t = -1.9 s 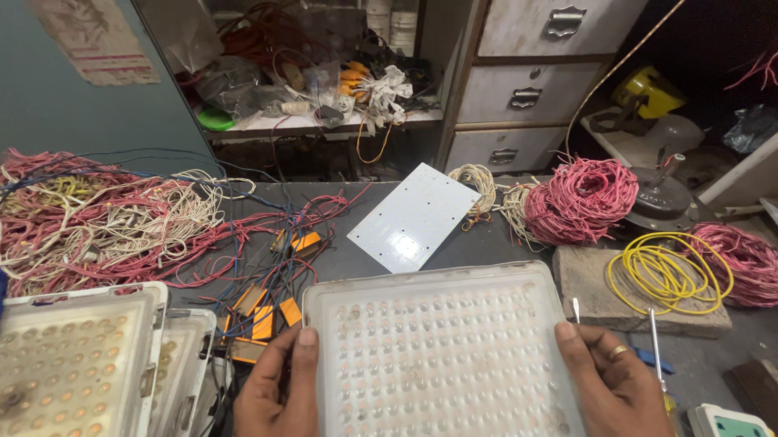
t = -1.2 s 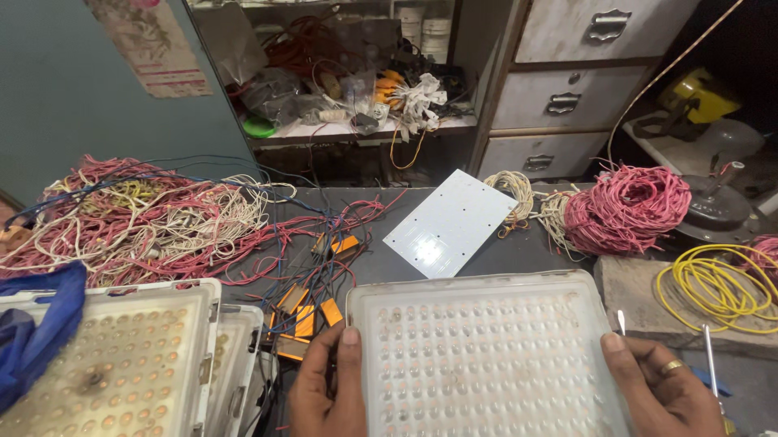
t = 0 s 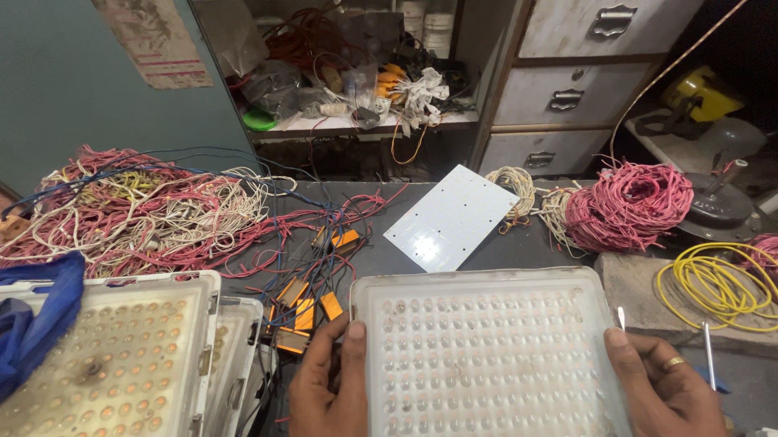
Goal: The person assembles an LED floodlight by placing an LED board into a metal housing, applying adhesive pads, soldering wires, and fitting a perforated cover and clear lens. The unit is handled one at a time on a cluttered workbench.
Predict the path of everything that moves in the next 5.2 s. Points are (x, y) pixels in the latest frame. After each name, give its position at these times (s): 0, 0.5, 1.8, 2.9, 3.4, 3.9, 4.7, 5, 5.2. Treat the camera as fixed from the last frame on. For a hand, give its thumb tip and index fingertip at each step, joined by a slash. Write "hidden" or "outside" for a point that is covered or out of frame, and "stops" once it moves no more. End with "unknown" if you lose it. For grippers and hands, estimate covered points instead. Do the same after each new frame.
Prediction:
clear plastic lens cover: (489, 364) (483, 358) (474, 353) (476, 359) (475, 363) (470, 385) (461, 368) (209, 302) (176, 331)
left hand: (358, 330)/(360, 317) (357, 329)/(358, 318) (355, 331)/(352, 318) (355, 329)/(355, 316) (356, 334)/(355, 319) (378, 360)/(354, 338) (308, 335)/(298, 314) (159, 358)/(143, 346) (147, 377)/(129, 367)
right hand: (617, 344)/(609, 342) (613, 344)/(607, 343) (608, 346)/(602, 343) (606, 346)/(600, 342) (600, 350)/(596, 344) (568, 369)/(578, 344) (652, 346)/(625, 336) (594, 366)/(589, 361) (577, 378)/(577, 375)

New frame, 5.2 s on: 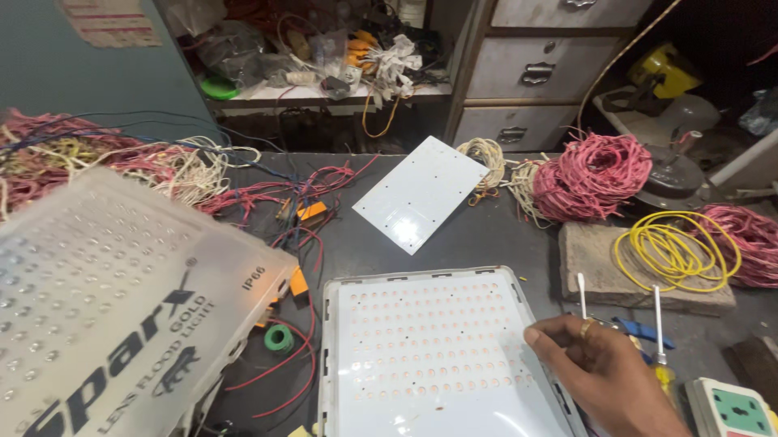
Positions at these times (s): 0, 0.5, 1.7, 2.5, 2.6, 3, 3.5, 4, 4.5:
clear plastic lens cover: (122, 313) (99, 331) (116, 301) (119, 322) stops
white perforated reflector sheet: (440, 364) (440, 364) (441, 359) (632, 247) (597, 256) (575, 255) (656, 169) (614, 220) (612, 228)
left hand: (83, 362)/(63, 352) (47, 384)/(25, 377) (241, 287)/(227, 278) (375, 374)/(355, 315) (385, 397)/(356, 315) (386, 419)/(354, 309) (390, 412)/(354, 304) (405, 413)/(346, 291) (409, 417)/(349, 283)
right hand: (533, 341)/(533, 339) (537, 350)/(543, 350) (561, 404)/(584, 404) (727, 285)/(726, 270) (704, 295)/(705, 280) (675, 293)/(672, 276) (717, 266)/(723, 241) (668, 294)/(678, 274) (517, 322)/(530, 323)

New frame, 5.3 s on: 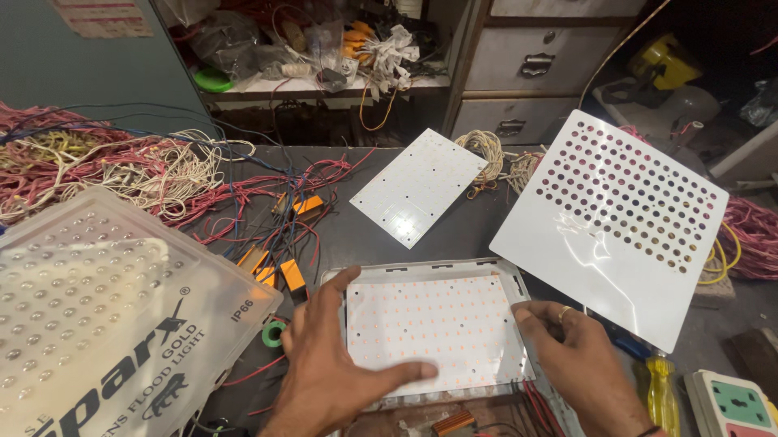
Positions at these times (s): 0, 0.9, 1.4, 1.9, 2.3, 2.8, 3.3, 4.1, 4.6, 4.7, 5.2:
left hand: (425, 376)/(347, 269) (371, 296)/(331, 278) (350, 302)/(325, 283) (345, 300)/(319, 284) (344, 295)/(312, 271) (353, 304)/(348, 287) (353, 302)/(351, 288) (354, 304)/(353, 286) (355, 312)/(349, 275) stops

